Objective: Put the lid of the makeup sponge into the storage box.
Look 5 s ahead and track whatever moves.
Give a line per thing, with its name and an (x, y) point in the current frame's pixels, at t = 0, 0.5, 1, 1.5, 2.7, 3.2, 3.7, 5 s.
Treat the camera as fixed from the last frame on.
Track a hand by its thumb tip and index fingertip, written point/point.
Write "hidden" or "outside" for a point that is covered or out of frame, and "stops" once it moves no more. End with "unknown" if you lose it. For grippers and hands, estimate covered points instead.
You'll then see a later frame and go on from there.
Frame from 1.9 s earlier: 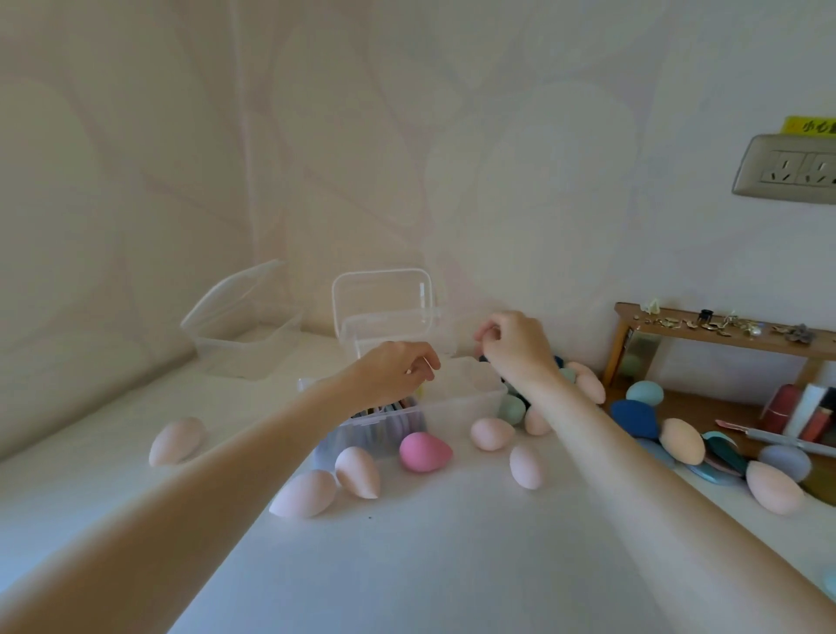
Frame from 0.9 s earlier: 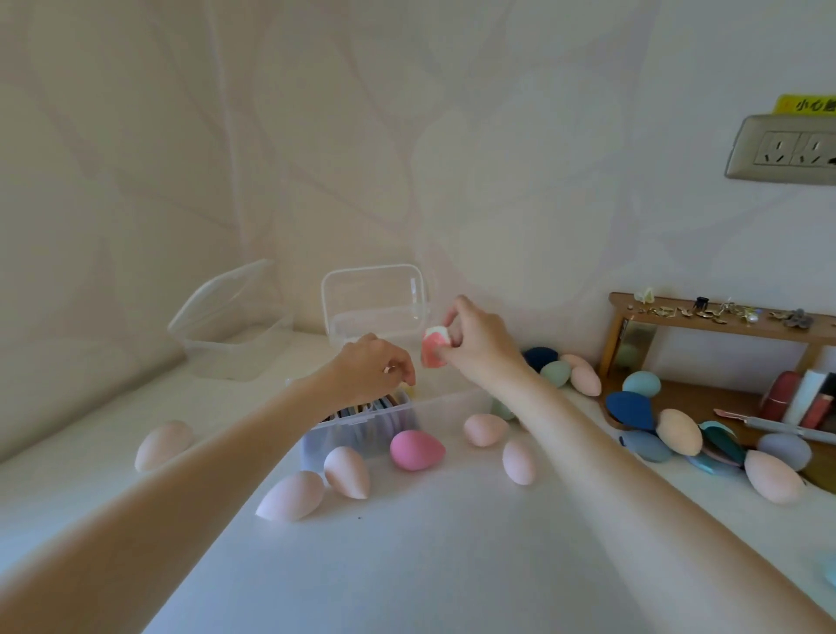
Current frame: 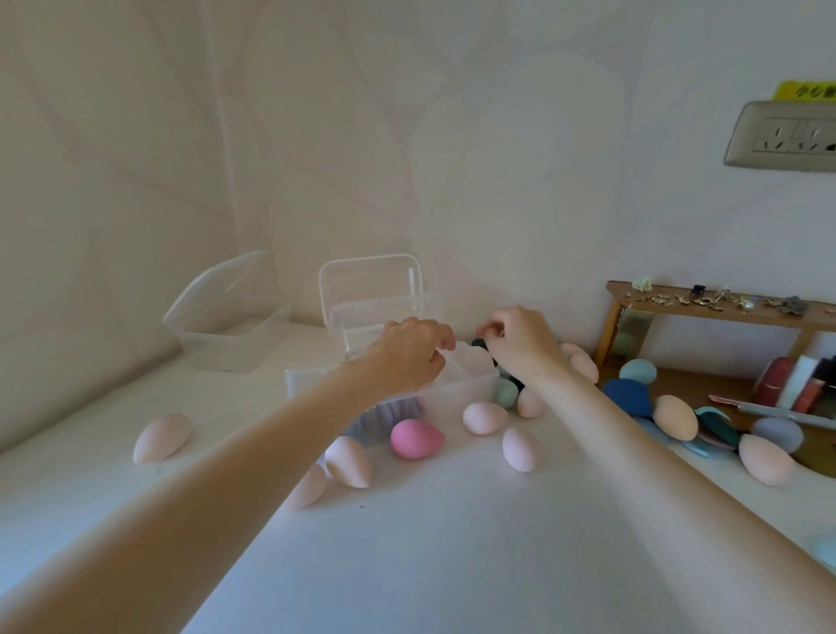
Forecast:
small coral and white puff: (422, 368) (415, 386) (415, 386) (415, 386) (415, 386) (415, 386) (415, 386) hidden
slate blue flat puff: (650, 430) (643, 432) (611, 401) (579, 370) (423, 379) stops
dark teal flat puff: (718, 427) (718, 427) (718, 427) (718, 427) (718, 427) (718, 427) (684, 432) (437, 350)
navy angled makeup sponge: (627, 397) (627, 397) (605, 404) (578, 420) stops
left hand: (431, 346)/(452, 338) (560, 388)/(568, 389) (547, 392)/(557, 396) (506, 376)/(521, 377) (407, 359)/(419, 365) (548, 377)/(564, 380) (605, 396)/(618, 400) (397, 363)/(417, 369)
right hand: (495, 325)/(478, 334) (623, 419)/(610, 410) (617, 418)/(583, 363) (579, 342)/(569, 326) (430, 362)/(411, 364) (611, 361)/(593, 361) (702, 441)/(679, 410) (445, 343)/(445, 325)

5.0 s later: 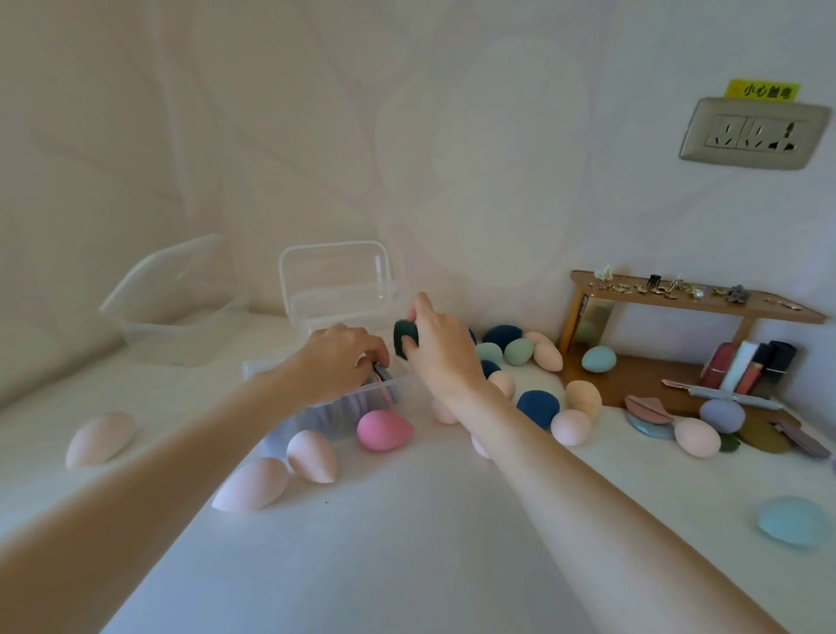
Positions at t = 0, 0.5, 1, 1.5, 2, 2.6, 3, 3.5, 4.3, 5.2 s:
dark teal flat puff: (405, 339) (409, 329) (406, 343) (403, 356) (400, 369) (400, 369) hidden hidden hidden hidden
dusty pink flat puff: (648, 409) (648, 409) (648, 409) (648, 409) (633, 406) (615, 401) (523, 296) (413, 342) (421, 346) (424, 358)
left hand: (363, 353)/(384, 359) (365, 352)/(384, 352) (401, 355)/(414, 336) (444, 334)/(459, 325) (541, 380)/(559, 368) (525, 376)/(542, 364) (409, 342)/(425, 343) (405, 357)/(412, 366) (411, 363)/(414, 375) (456, 347)/(473, 331)
right hand: (412, 331)/(413, 313) (415, 329)/(415, 311) (422, 349)/(414, 345) (555, 327)/(553, 341) (623, 414)/(627, 402) (621, 402)/(615, 390) (498, 311)/(500, 289) (418, 338)/(414, 335) (418, 347)/(413, 348) (506, 327)/(492, 314)

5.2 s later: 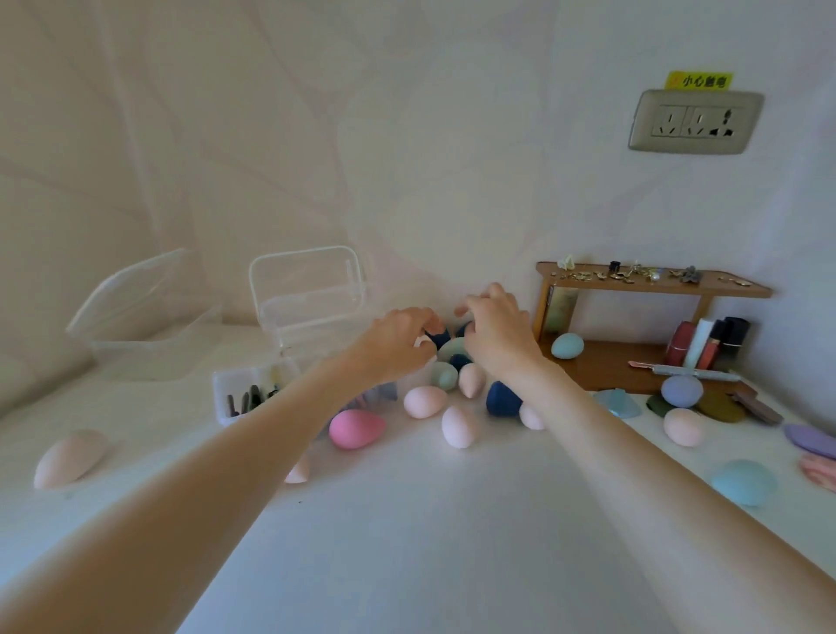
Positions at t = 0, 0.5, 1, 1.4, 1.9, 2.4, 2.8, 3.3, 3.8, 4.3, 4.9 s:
light blue flat puff: (618, 403) (579, 375) (538, 346) (502, 320) (397, 342) (389, 354) (388, 352) (391, 355) (394, 358) stops
small dark olive puff: (660, 405) (660, 405) (660, 405) (660, 405) (660, 405) (660, 405) (660, 405) (660, 405) (660, 405) (660, 405) (642, 404)
lavender gourd-shaped sponge: (682, 391) (682, 391) (682, 391) (682, 391) (682, 391) (682, 391) (682, 391) (682, 391) (682, 391) (688, 392) (638, 384)
left hand: (424, 342)/(441, 327) (512, 387)/(530, 382) (512, 393)/(528, 384) (399, 341)/(423, 348) (357, 342)/(380, 355) (381, 357)/(383, 369) (383, 346)/(375, 365) (378, 322)/(373, 343) (531, 330)/(531, 339) (654, 413)/(658, 401) (643, 437)/(646, 408)
right hand: (471, 320)/(458, 308) (571, 389)/(584, 388) (595, 383)/(596, 362) (515, 316)/(509, 298) (396, 334)/(396, 314) (396, 343)/(387, 356) (391, 342)/(392, 349) (405, 350)/(385, 360) (574, 332)/(559, 331) (707, 393)/(703, 397) (647, 395)/(636, 388)

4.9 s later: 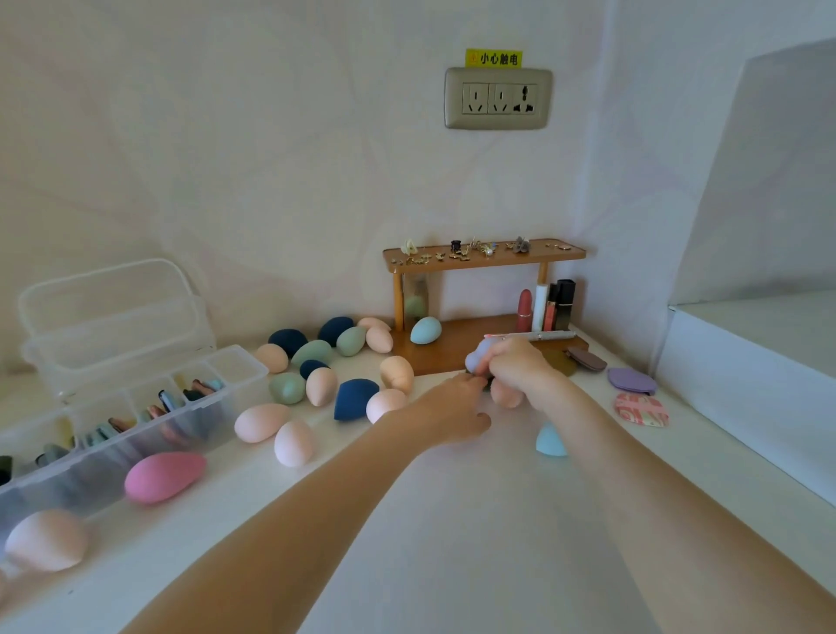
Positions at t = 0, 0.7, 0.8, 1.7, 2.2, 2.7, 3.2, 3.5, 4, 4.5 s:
small dark olive puff: (486, 376) (459, 377) (446, 360) (223, 382) (232, 379) (242, 377) stops
mustard puff with blue ribbon: (559, 359) (559, 359) (559, 359) (559, 359) (559, 359) (528, 364) (494, 370) (472, 373) (296, 331) (255, 342)
lavender gourd-shaped sponge: (479, 358) (470, 334) stops
left hand: (484, 410)/(489, 381) (453, 395)/(464, 379) (438, 379)/(452, 365) (200, 382)/(206, 355) (312, 346)/(331, 324) (484, 378)/(498, 356) (476, 377)/(493, 362) (444, 368)/(463, 357) (219, 362)/(239, 344) (223, 361)/(237, 348)
right hand: (487, 367)/(483, 362) (459, 352)/(449, 355) (442, 342)/(432, 337) (217, 372)/(210, 354) (365, 319)/(354, 325) (542, 365)/(532, 340) (550, 350)/(544, 327) (474, 349)/(466, 333) (296, 327)/(291, 305) (258, 340)/(264, 315)

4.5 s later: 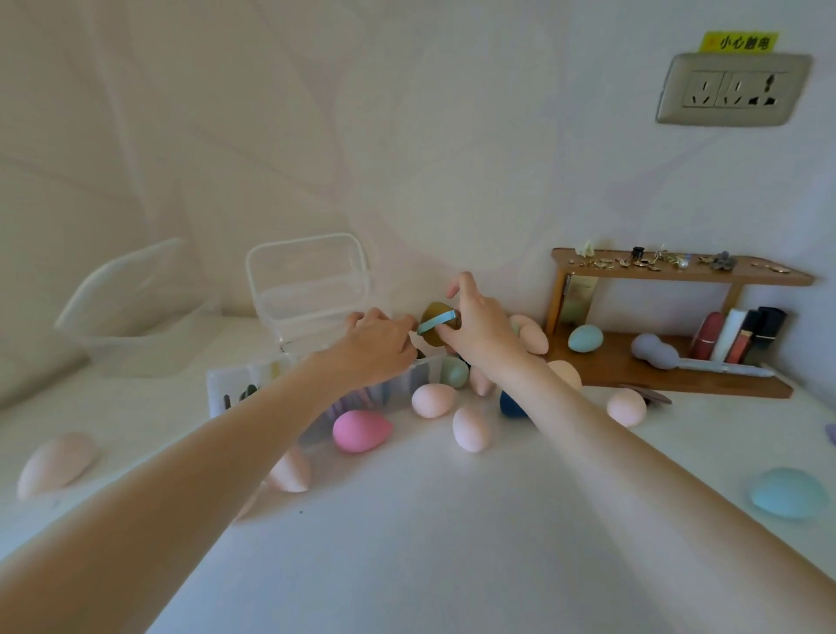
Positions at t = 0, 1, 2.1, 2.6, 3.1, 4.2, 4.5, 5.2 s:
mustard puff with blue ribbon: (438, 323) (416, 349) (418, 351) (418, 351) (418, 351) hidden hidden hidden
mauve brown flat puff: (652, 396) (652, 396) (628, 338) (443, 319) (437, 313) (419, 342) hidden hidden
left hand: (405, 336)/(412, 325) (395, 340)/(402, 337) (508, 339)/(521, 330) (395, 336)/(410, 325) (402, 334)/(419, 326) (396, 341)/(418, 344) (412, 322)/(430, 317) (752, 422)/(765, 416)
right hand: (441, 322)/(449, 298) (424, 340)/(406, 339) (633, 327)/(614, 339) (462, 314)/(434, 321) (457, 314)/(433, 308) (439, 337)/(430, 345) (445, 329)/(433, 335) outside/(829, 430)

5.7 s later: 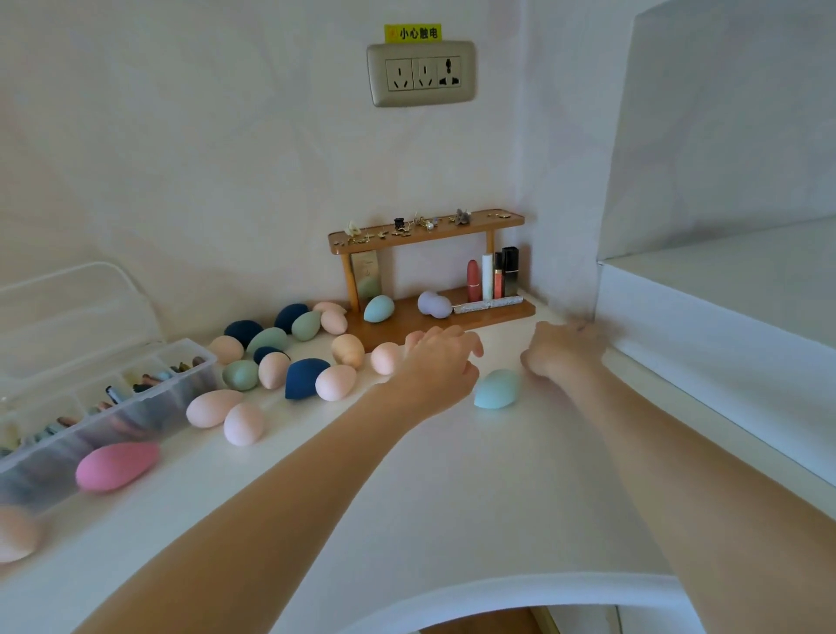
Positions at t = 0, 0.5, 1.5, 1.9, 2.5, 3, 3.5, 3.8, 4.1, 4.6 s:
pink patterned flat puff: hidden (482, 330) (142, 341) (108, 351) (120, 369) (105, 363) (103, 369) (108, 376) (97, 373) (110, 387)
left hand: (469, 354)/(483, 344) (431, 348)/(445, 336) (78, 370)/(106, 364) (102, 401)/(110, 389) (124, 408)/(122, 387) (129, 392)/(119, 381) (125, 396)/(116, 385) (131, 391)/(118, 386) (125, 392)/(112, 381) (126, 394)/(87, 401)
right hand: (538, 350)/(547, 334) (479, 323)/(462, 318) (133, 331)/(139, 308) (108, 349)/(101, 328) (125, 364)/(123, 347) (101, 361)/(115, 341) (106, 364)/(112, 343) (109, 374)/(126, 353) (99, 371)/(103, 373) (126, 393)/(113, 389)

